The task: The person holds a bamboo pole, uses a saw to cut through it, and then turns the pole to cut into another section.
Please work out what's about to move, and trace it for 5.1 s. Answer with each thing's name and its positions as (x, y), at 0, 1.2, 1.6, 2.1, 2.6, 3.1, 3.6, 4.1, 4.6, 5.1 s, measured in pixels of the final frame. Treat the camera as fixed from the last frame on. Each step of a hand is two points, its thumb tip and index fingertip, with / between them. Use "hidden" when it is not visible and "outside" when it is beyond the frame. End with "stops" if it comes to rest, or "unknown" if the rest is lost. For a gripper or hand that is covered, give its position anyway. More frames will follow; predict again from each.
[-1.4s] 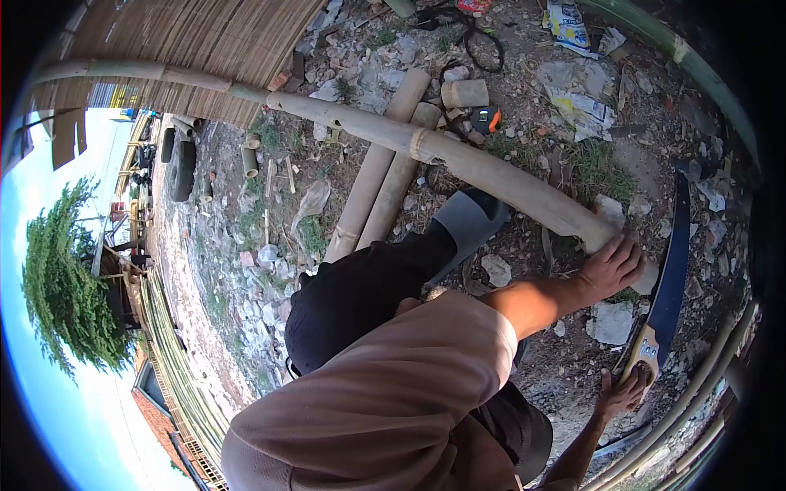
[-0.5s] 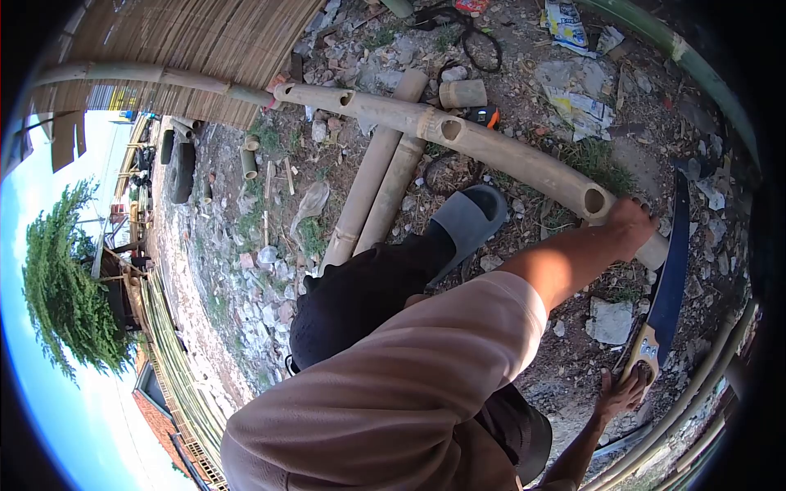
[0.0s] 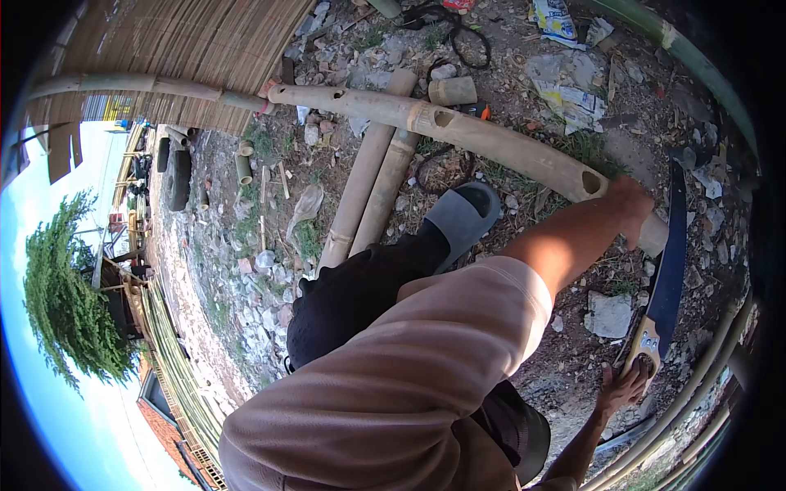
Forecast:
tan bamboo pole with holes: (448, 125) (448, 127) (451, 130) (453, 135) (438, 142) (432, 144) (518, 208) (590, 284) (585, 275) (584, 255)
left hand: (626, 248)/(634, 219) (622, 249)/(638, 217) (622, 249)/(637, 219) (623, 245)/(640, 218) (631, 247)/(639, 230) (612, 257)/(640, 204) (369, 138)/(359, 151) (499, 172)/(507, 175) (526, 178)/(517, 192) (433, 134)/(428, 128)
right hand: (608, 363)/(640, 359) (607, 363)/(641, 358) (607, 363)/(641, 358) (606, 364)/(640, 360) (608, 362)/(641, 358) (622, 257)/(639, 215) (668, 377)/(691, 345) (661, 471)/(682, 458) (598, 330)/(632, 300) (624, 331)/(647, 297)

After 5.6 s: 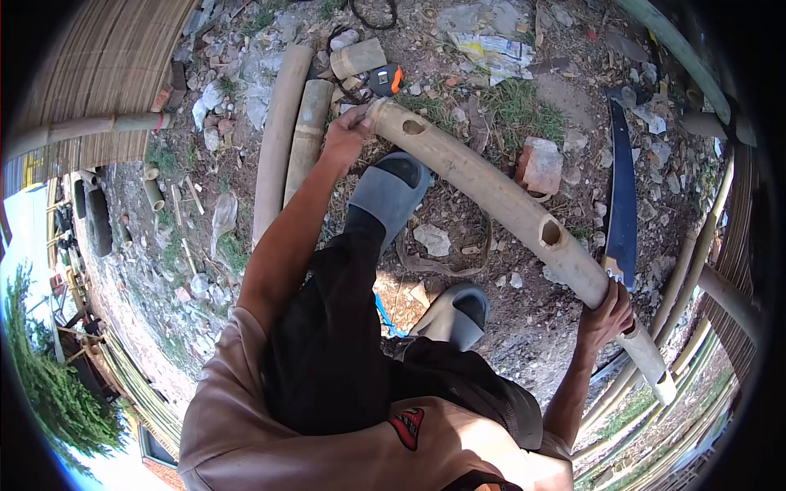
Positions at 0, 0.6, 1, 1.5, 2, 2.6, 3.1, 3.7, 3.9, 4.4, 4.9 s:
tan bamboo pole with holes: (549, 238) (555, 225) (557, 216) (559, 222) (553, 243) (564, 251) (562, 258) (550, 270) (550, 273) (525, 226) (496, 183)
left hand: (369, 119)/(374, 106) (368, 126)/(373, 112) (365, 111)/(368, 106) (367, 110)/(372, 112) (346, 146)/(350, 137) (353, 144)/(353, 127) (387, 159)/(382, 138) (390, 155)/(388, 126) (393, 149)/(396, 132) (281, 115)/(284, 107) (259, 126)/(253, 119)
right hand: (595, 292)/(616, 278) (606, 299)/(628, 262) (605, 287)/(628, 245) (599, 287)/(627, 249) (606, 288)/(625, 286) (606, 305)/(639, 295) (595, 309)/(636, 300) (595, 312)/(614, 314) (593, 313)/(612, 312) (566, 254)/(581, 230) (549, 209)/(555, 182)

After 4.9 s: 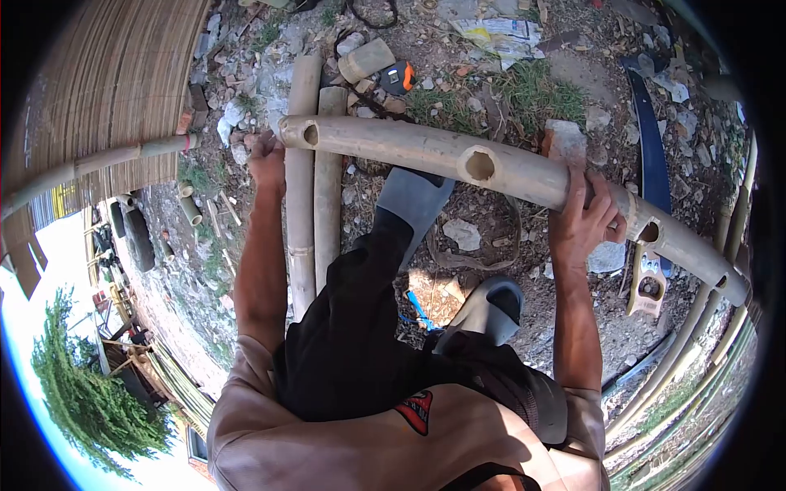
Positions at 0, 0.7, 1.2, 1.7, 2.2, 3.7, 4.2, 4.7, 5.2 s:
tan bamboo pole with holes: (516, 173) (625, 209) (486, 143) (399, 129) (446, 124) (380, 141) (478, 127) (488, 144) (452, 133)
curved hand saw with wooden handle: (656, 188) (656, 188) (656, 188) (656, 188) (656, 188) (656, 188) (656, 188) (656, 188) (695, 263)
left hand: (279, 139)/(273, 133) (468, 175)/(503, 131) (296, 140)/(305, 108) (271, 155)/(268, 107) (448, 145)/(460, 102) (440, 129)/(448, 102) (606, 195)/(626, 137) (605, 181)/(619, 138) (612, 177)/(621, 137)
right hand: (573, 195)/(575, 166) (661, 264)/(708, 235) (589, 182)/(589, 151) (487, 129)/(482, 106) (642, 150)/(658, 150) (654, 177)/(655, 179) (644, 172)/(648, 173) (634, 313)/(649, 292) (676, 360)/(665, 346)

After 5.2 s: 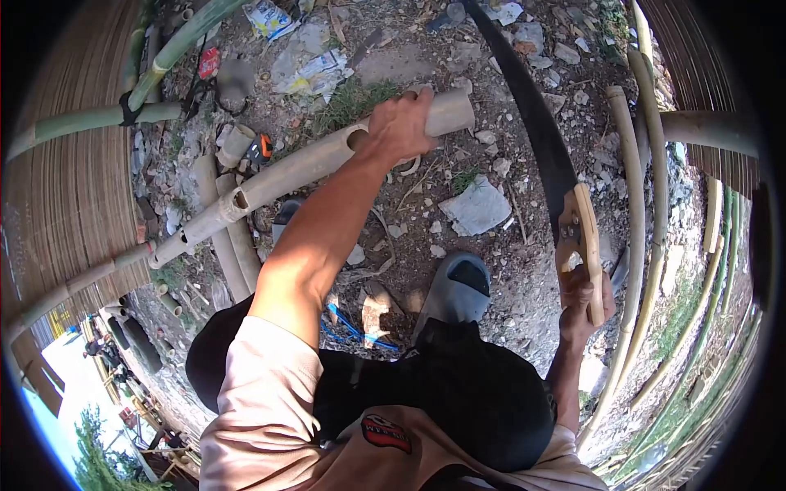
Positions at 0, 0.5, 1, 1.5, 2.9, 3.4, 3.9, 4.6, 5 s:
tan bamboo pole with holes: (264, 188) (265, 185) (286, 170) (294, 167) (293, 171) (294, 170) (295, 169) (289, 168) (299, 171)
curved hand saw with wooden handle: (555, 166) (523, 149) (506, 157) (499, 181) (497, 185) (498, 184) (499, 185) (503, 185) (513, 227)
left hand: (432, 141)/(425, 100) (436, 141)/(427, 100) (455, 131)/(428, 103) (467, 100)/(427, 96) stops
right hand: (587, 283)/(577, 273) (576, 275)/(548, 268) (554, 276)/(531, 275) (525, 290)/(522, 289) (519, 295)/(520, 289) (521, 294)/(522, 289) (523, 293)/(522, 289) (525, 292)/(521, 288) (539, 343)/(531, 337)

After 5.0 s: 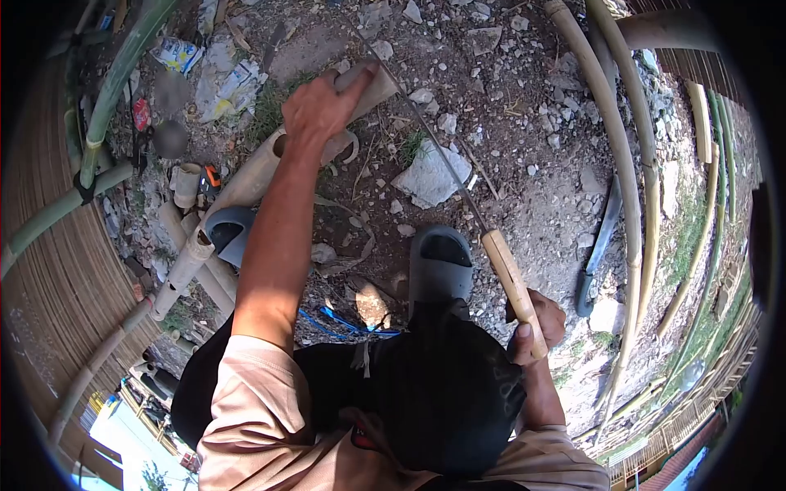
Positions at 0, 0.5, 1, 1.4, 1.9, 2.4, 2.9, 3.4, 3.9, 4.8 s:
tan bamboo pole with holes: (230, 203) (231, 200) (232, 199) (228, 198) (228, 203) (228, 199) (230, 190) (230, 187) stops
curved hand saw with wooden handle: (464, 194) (475, 209) (458, 164) (434, 117) (475, 202) (472, 197) (436, 124) (478, 202) (432, 126) (449, 155)
left hand: (376, 71)/(333, 74) (377, 75)/(334, 79) (376, 75)/(335, 75) (371, 73)/(339, 76) (376, 72)/(337, 78) (369, 71)/(332, 75) (367, 117)/(336, 82) (363, 122)/(333, 91) (364, 122)/(335, 84) (366, 120)/(337, 77)
right hand: (522, 323)/(516, 312) (535, 326)/(519, 310) (525, 284)/(509, 273) (499, 219)/(485, 217) (538, 330)/(522, 308) (535, 321)/(518, 303) (518, 241)/(492, 239) (545, 330)/(524, 314) (497, 225)/(484, 233) (510, 262)/(492, 263)

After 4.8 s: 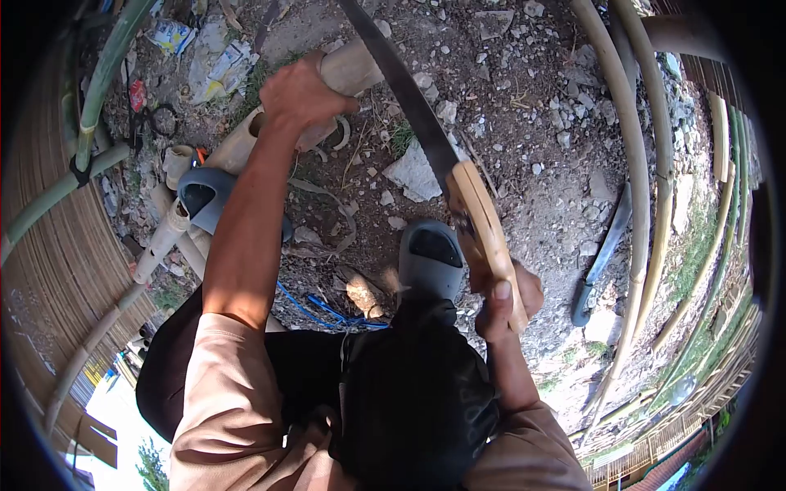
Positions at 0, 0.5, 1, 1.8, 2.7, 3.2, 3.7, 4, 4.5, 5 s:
tan bamboo pole with holes: (216, 169) (216, 170) (218, 187) stops
curved hand saw with wooden handle: (440, 150) (448, 180) (390, 51) (370, 23) (375, 24) stops
left hand: (354, 106)/(326, 59) (350, 104)/(321, 67) (294, 53)/(271, 24) unknown
right hand: (498, 279)/(480, 275) (507, 308)/(483, 291) (461, 157)/(446, 175) (478, 149)/(456, 174) (504, 150)/(472, 159) (506, 150)/(475, 159) (508, 149)/(474, 156) (506, 149)/(472, 156) (504, 149)/(467, 156) (498, 148)/(469, 157)

